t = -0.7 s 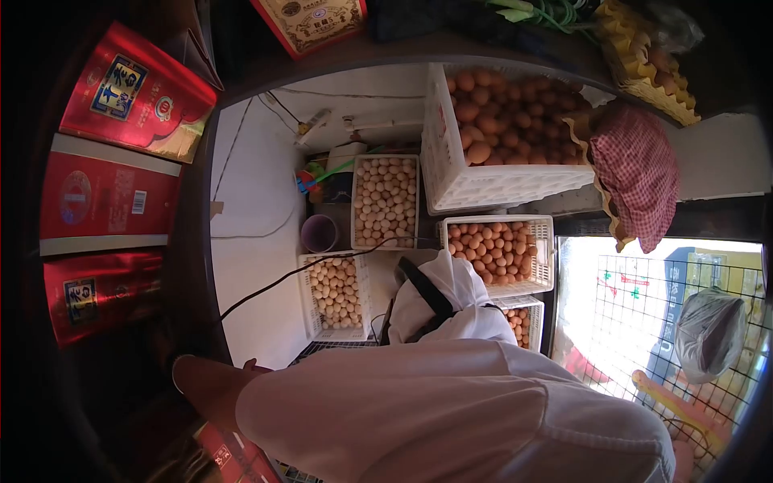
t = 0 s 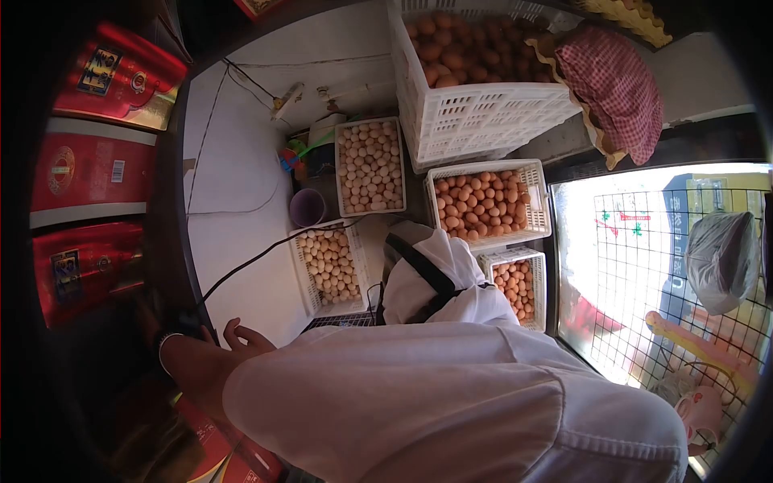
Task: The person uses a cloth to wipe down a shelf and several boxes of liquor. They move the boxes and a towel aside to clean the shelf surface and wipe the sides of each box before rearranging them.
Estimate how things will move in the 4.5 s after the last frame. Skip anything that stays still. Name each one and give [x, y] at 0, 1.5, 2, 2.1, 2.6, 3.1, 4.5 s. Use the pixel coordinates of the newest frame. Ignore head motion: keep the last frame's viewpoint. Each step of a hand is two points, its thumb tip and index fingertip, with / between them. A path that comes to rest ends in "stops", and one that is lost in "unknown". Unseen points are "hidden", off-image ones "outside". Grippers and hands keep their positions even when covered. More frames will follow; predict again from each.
dark grey wiping cloth: hidden [187, 335] [160, 332] [173, 329] [189, 326] [174, 317] [182, 317]
right hand: [275, 185]/[268, 179] [278, 246]/[267, 234] [201, 291]/[190, 281] [177, 316]/[165, 310] [210, 325]/[186, 329] [171, 330]/[163, 327] [203, 305]/[178, 323]

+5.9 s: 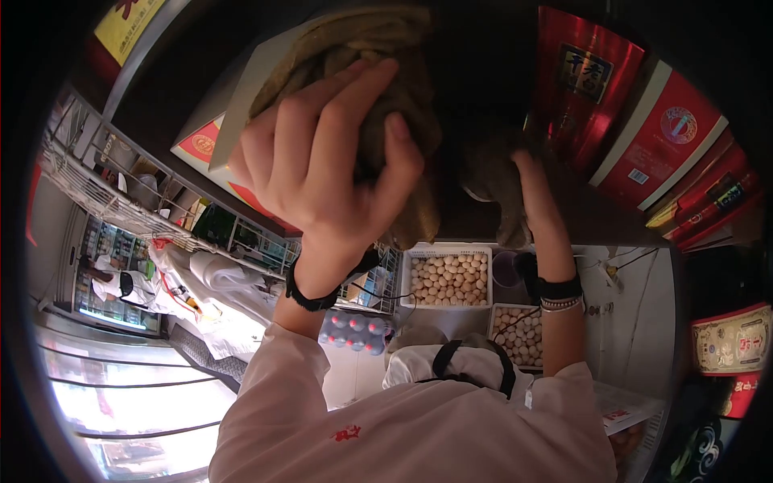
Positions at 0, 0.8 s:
dark grey wiping cloth: [495, 179] [477, 175]
mustard brown towel: [374, 109] [391, 91]
red and beige liquor carton: [320, 181] [319, 157]
left hand: [391, 109]/[383, 67] [404, 68]/[403, 37]
right hand: [512, 146]/[499, 136] [478, 134]/[463, 135]

